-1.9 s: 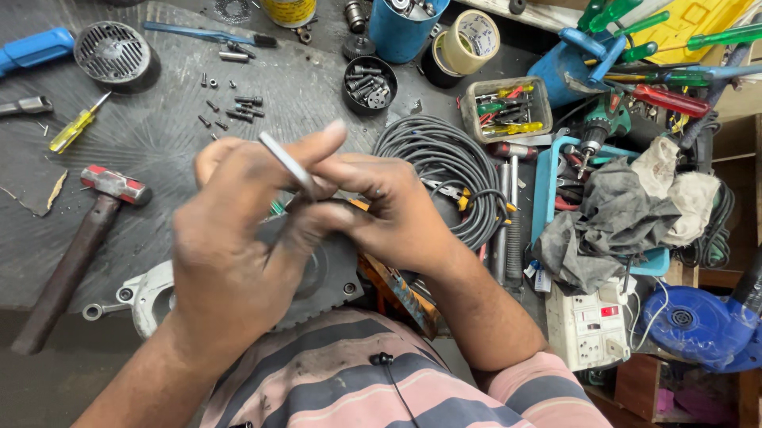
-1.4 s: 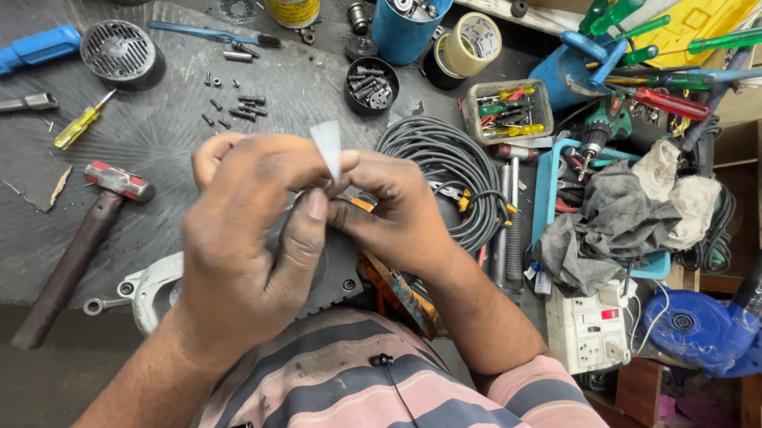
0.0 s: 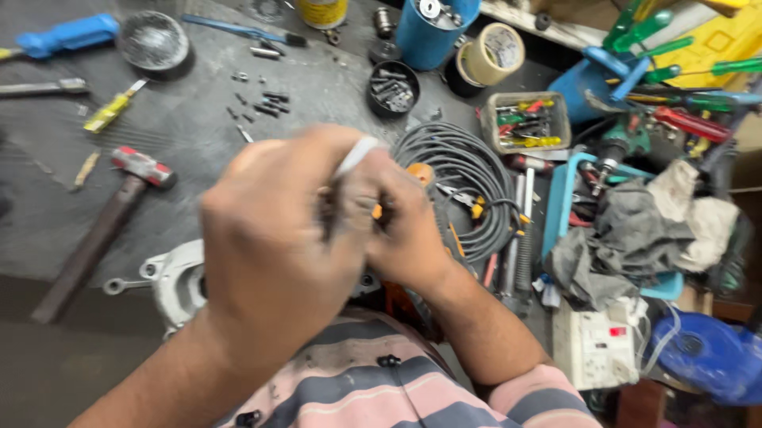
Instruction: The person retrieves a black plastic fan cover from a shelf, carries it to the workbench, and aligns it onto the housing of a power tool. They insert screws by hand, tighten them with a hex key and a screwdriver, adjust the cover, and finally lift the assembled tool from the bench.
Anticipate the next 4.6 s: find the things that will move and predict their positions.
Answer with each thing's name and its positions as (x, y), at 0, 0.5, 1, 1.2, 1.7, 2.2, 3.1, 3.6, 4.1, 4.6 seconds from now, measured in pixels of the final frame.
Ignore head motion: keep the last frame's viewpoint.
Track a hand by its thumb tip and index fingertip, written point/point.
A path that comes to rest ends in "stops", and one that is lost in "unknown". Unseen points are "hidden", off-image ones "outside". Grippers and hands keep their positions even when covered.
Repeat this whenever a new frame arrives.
metal hex key: (350, 164) (351, 180) (352, 202) hidden hidden hidden hidden hidden hidden (173, 230)
orange power tool with black fan cover: (357, 279) (339, 283) (312, 259) (313, 258) (313, 261) (255, 262) (318, 259) (316, 258) (320, 261) (313, 258)
left hand: (372, 169)/(356, 156) (387, 238)/(363, 184) (347, 153)/(339, 234) (449, 112)/(426, 204) (432, 188)/(354, 188) (411, 164)/(388, 168) (227, 233)/(266, 197) (334, 218)/(389, 156) (312, 181)/(355, 130) (168, 180)/(178, 175)
right hand: (336, 205)/(339, 185) (347, 234)/(350, 197) (332, 307)/(336, 184) (333, 313)/(337, 193) (329, 315)/(330, 184) (339, 312)/(336, 202) (353, 309)/(350, 187) (354, 310)/(354, 186) (337, 318)/(354, 198) (337, 309)/(346, 207)

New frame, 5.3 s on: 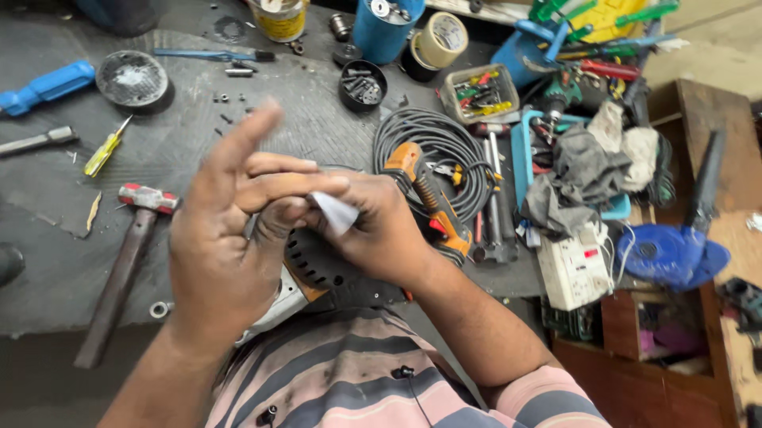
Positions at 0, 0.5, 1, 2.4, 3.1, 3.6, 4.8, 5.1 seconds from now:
metal hex key: (327, 209) (307, 181) (311, 179) (268, 188) hidden hidden (289, 205) (297, 201)
orange power tool with black fan cover: (317, 259) (315, 268) (318, 262) (316, 270) (312, 267) (319, 278) (315, 272) (316, 270)
left hand: (299, 211)/(261, 128) (326, 210)/(303, 187) (321, 219)/(300, 187) (293, 175)/(320, 154) (338, 205)/(339, 162) (278, 253)/(308, 217) (282, 174)/(307, 207) (266, 250)/(304, 219)
right hand: (296, 217)/(296, 196) (302, 211)/(323, 199) (306, 224)/(321, 206) (303, 223)/(310, 204) (296, 231)/(301, 187) (302, 227)/(305, 205) (302, 229)/(315, 216) (301, 233)/(304, 199)

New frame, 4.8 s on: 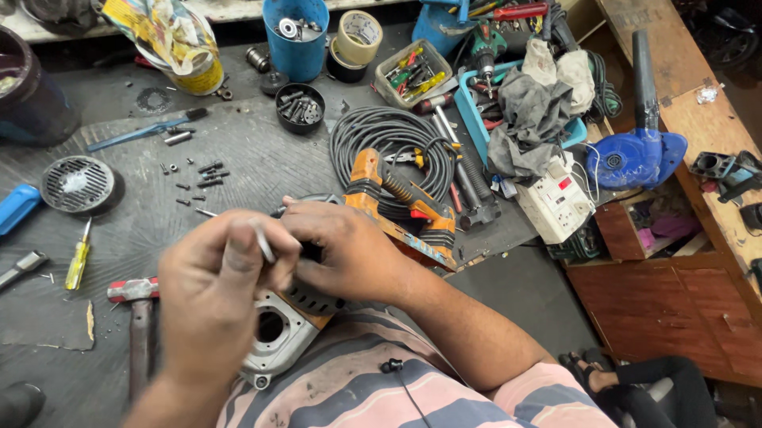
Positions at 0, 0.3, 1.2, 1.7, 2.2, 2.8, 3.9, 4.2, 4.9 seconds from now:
metal hex key: (267, 247) (271, 242) (290, 218) (297, 284) (276, 230) (288, 244) hidden hidden (283, 260)
orange power tool with black fan cover: (314, 297) (315, 295) (326, 267) (333, 258) (334, 253) (338, 254) (333, 252) (343, 255) (333, 252)
left hand: (248, 225)/(282, 244) (259, 298)/(284, 256) (285, 236)/(294, 215) (293, 262)/(279, 288) (281, 226)/(248, 210) (220, 190)/(237, 191) (278, 216)/(227, 166) (282, 220)/(225, 166) (345, 315)/(258, 245)
right hand: (288, 262)/(295, 247) (289, 267)/(279, 235) (318, 298)/(304, 217) (322, 287)/(304, 212) (351, 272)/(310, 206) (384, 250)/(370, 184) (382, 273)/(367, 203) (377, 257)/(360, 193) (292, 280)/(263, 271)

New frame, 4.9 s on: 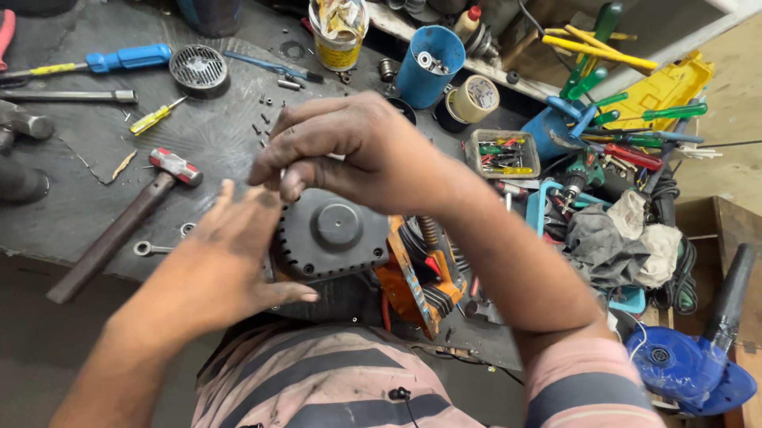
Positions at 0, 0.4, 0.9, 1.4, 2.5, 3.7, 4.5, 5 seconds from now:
metal hex key: (283, 178) (257, 153) (225, 123) (286, 199) (385, 240) (418, 249) (410, 266) (406, 276)
orange power tool with black fan cover: (333, 235) (322, 236) (282, 261) (287, 265) (353, 223) (405, 198) (392, 201) (367, 205)
left hand: (304, 299)/(279, 183) (318, 292)/(296, 178) (314, 292)/(286, 193) (310, 298)/(291, 187) (367, 260)/(379, 244) (471, 216)/(481, 249) (359, 311)/(366, 282) (417, 252)/(411, 302)
right hand: (277, 198)/(261, 176) (258, 193)/(265, 150) (223, 144)/(272, 150) (277, 150)/(307, 165) (410, 272)/(399, 219) (384, 265)/(394, 254) (369, 278)/(390, 255) (373, 272)/(386, 259)

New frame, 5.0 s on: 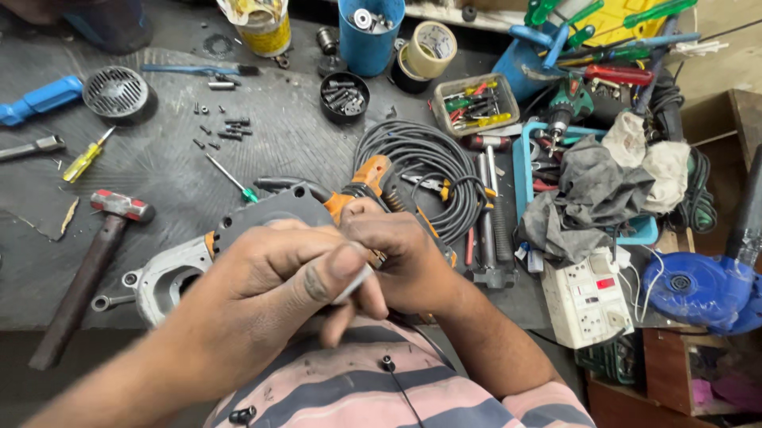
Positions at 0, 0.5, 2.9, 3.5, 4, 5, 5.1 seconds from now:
metal hex key: (355, 281) (315, 274) hidden (285, 294) (278, 288) (265, 277) (308, 282)
orange power tool with black fan cover: (280, 220) (293, 214) (324, 213) (296, 225) (286, 237) (288, 229) (286, 227)
left hand: (343, 262)/(360, 311) (351, 249)/(372, 224) (321, 254)/(338, 240) (349, 288)/(352, 263) (316, 317)/(319, 292) (333, 273)/(358, 273) (316, 296)/(322, 302)

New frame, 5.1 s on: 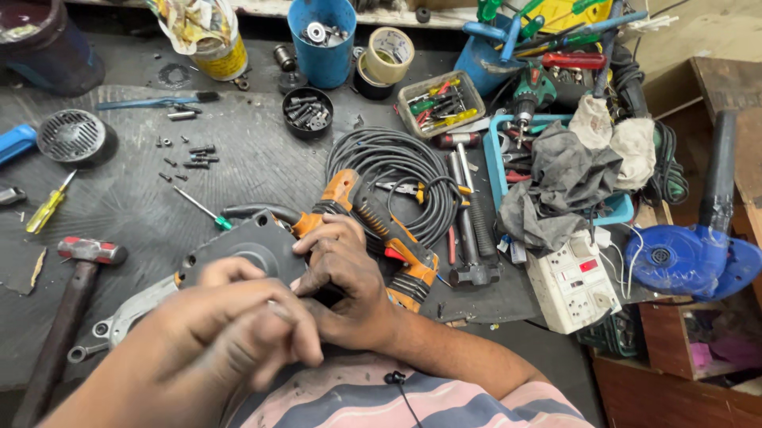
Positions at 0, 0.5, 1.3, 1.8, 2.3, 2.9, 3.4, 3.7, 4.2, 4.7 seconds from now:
metal hex key: (279, 309) (271, 321) (253, 348) (289, 300) (318, 260) (325, 248) (353, 245) (338, 240) (348, 239) (306, 234)
orange power tool with black fan cover: (250, 257) (250, 261) (260, 271) (264, 280) (232, 292) (241, 295) (241, 295) (241, 290) (238, 293) (236, 299)
left hand: (284, 325)/(293, 329) (316, 299)/(333, 274) (280, 304)/(292, 274) (304, 274)/(301, 264) (317, 282)/(311, 268) (323, 277)/(324, 248) (316, 274)/(326, 256) (316, 269)/(324, 251) (317, 272)/(321, 269) (318, 275)/(320, 264)
right hand: (289, 298)/(306, 289) (296, 304)/(301, 261) (346, 275)/(337, 235) (291, 271)/(310, 247) (323, 251)/(331, 202) (357, 244)/(356, 219) (338, 252)/(345, 204) (365, 238)/(401, 230) (342, 216)/(393, 205) (296, 227)/(310, 261)

